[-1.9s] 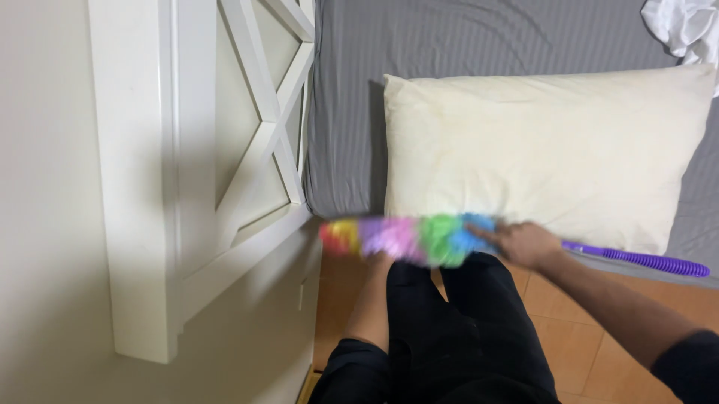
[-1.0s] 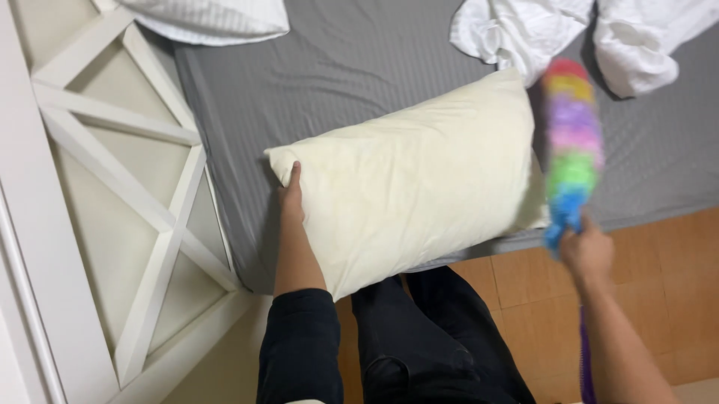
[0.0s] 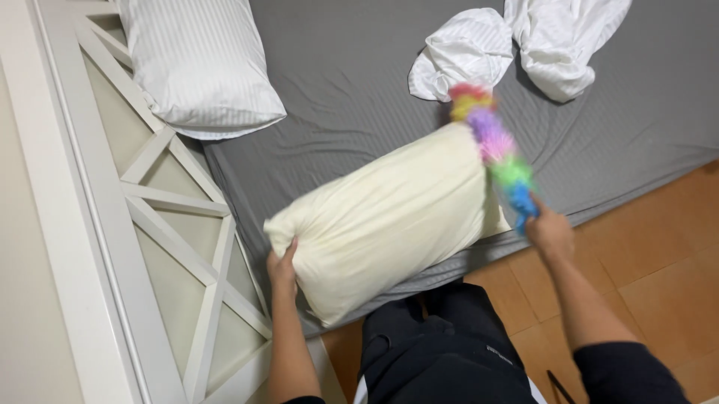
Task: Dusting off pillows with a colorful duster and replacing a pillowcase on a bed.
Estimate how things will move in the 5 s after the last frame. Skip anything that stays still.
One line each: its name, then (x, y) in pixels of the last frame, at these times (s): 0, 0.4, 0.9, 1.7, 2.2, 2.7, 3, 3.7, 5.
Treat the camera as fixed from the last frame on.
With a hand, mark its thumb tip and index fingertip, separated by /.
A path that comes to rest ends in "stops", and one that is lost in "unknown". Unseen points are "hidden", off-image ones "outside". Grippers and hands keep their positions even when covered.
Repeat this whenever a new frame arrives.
cream pillow: (384, 219) (358, 197) (362, 189) (339, 212) (316, 209) (330, 205) (344, 184) (347, 202) (244, 176)
rainbow duster with purple handle: (511, 177) (478, 198) (499, 155) (304, 219) (350, 271) (438, 196) (358, 272) (447, 169) (385, 123)
left hand: (291, 245)/(286, 238) (342, 247)/(313, 237) (303, 294)/(292, 309) (290, 305)/(305, 286) (269, 295)/(282, 267) (273, 285)/(285, 264) (283, 269)/(294, 252) (335, 287)/(330, 291) (178, 157)/(180, 146)
right hand: (526, 217)/(525, 191) (506, 226)/(500, 204) (518, 195)/(509, 170) (344, 234)/(321, 221) (397, 273)/(374, 260) (454, 234)/(444, 209) (420, 287)/(395, 262) (468, 201)/(467, 179) (417, 181)/(414, 157)

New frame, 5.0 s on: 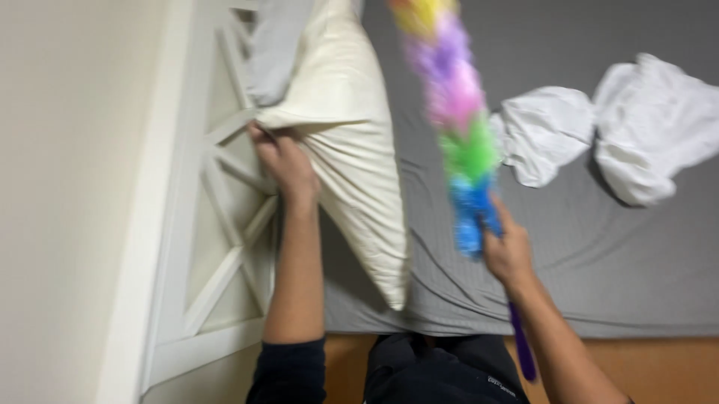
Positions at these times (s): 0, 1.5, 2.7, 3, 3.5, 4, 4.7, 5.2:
cream pillow: (346, 140) (243, 230) (230, 244) (231, 253) (237, 251) (245, 232) (320, 221) (411, 169)
rainbow duster with purple handle: (467, 155) (355, 258) (307, 282) (278, 295) (331, 291) (354, 304) (428, 322) (474, 249)
left hand: (270, 119)/(274, 110) (137, 255)/(147, 231) (212, 332)/(205, 329) (214, 331)/(206, 323) (193, 330)/(199, 306) (163, 272)/(193, 244) (284, 231)/(315, 208) (371, 141)/(394, 142)
right hand: (482, 221)/(485, 196) (382, 303)/(387, 279) (317, 333)/(319, 312) (295, 345)/(295, 321) (341, 325)/(349, 323) (347, 339)/(351, 331) (431, 357)/(435, 361) (474, 300)/(470, 304)

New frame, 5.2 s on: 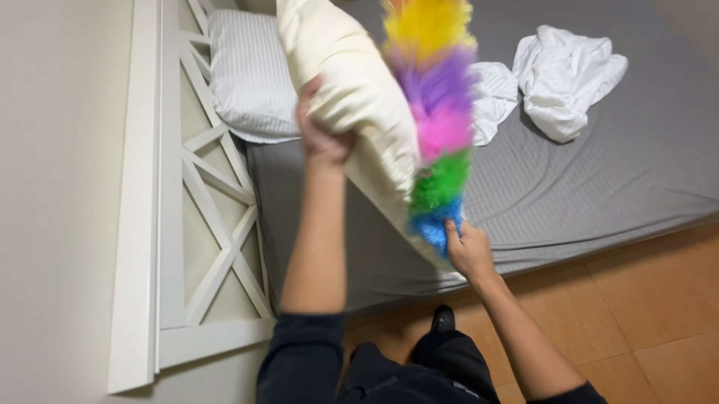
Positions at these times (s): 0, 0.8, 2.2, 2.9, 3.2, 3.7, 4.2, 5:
cream pillow: (365, 118) (374, 163) (346, 150) (373, 171) (393, 160) (389, 143) (389, 143) (387, 170)
rainbow duster with purple handle: (440, 180) (464, 171) (453, 149) (390, 182) (495, 100) (516, 84) (532, 95) (456, 156)
left hand: (316, 86)/(334, 82) (330, 241)/(332, 242) (307, 188)/(313, 189) (312, 199)/(312, 195) (340, 221)/(324, 210) (419, 226)/(409, 200) (404, 220)/(400, 204) (339, 261)/(349, 267)
right hand: (450, 222)/(451, 231) (468, 196)/(479, 206) (451, 179)/(454, 167) (429, 192)/(419, 177) (499, 136)/(503, 126) (515, 122)/(511, 118) (526, 139)/(524, 130) (481, 181)/(476, 165)

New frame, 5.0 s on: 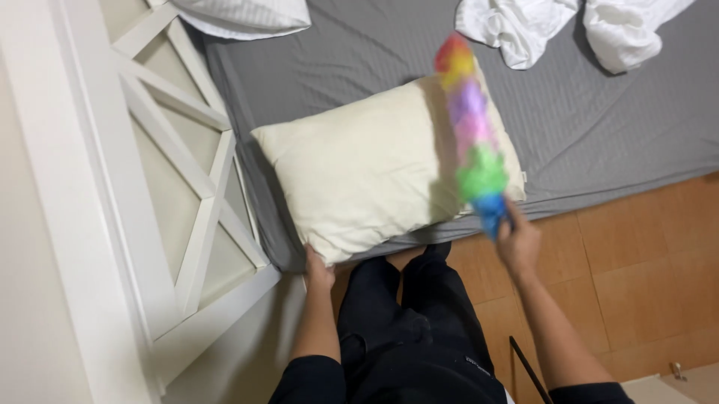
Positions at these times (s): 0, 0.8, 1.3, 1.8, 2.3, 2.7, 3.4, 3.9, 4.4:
cream pillow: (384, 164) (381, 167) (381, 167) (381, 167) (373, 147) (383, 129) (386, 163) (386, 160) (396, 162)
rainbow duster with purple handle: (482, 174) (389, 254) (389, 291) (362, 239) (359, 218) (518, 203) (490, 169) (380, 172) (359, 210)
left hand: (305, 245)/(316, 244) (303, 273)/(308, 272) (288, 285)/(300, 282) (278, 260)/(286, 257) (282, 223)/(296, 217) (289, 183)/(307, 172) (322, 262)/(314, 258) (287, 200)/(286, 203) (294, 163)/(291, 156)
right hand: (504, 222)/(505, 198) (426, 261)/(413, 248) (417, 265)/(407, 263) (407, 247)/(393, 237) (396, 255)/(386, 233) (507, 238)/(511, 230) (496, 205)/(504, 208) (414, 209)/(407, 191) (422, 237)/(405, 211)

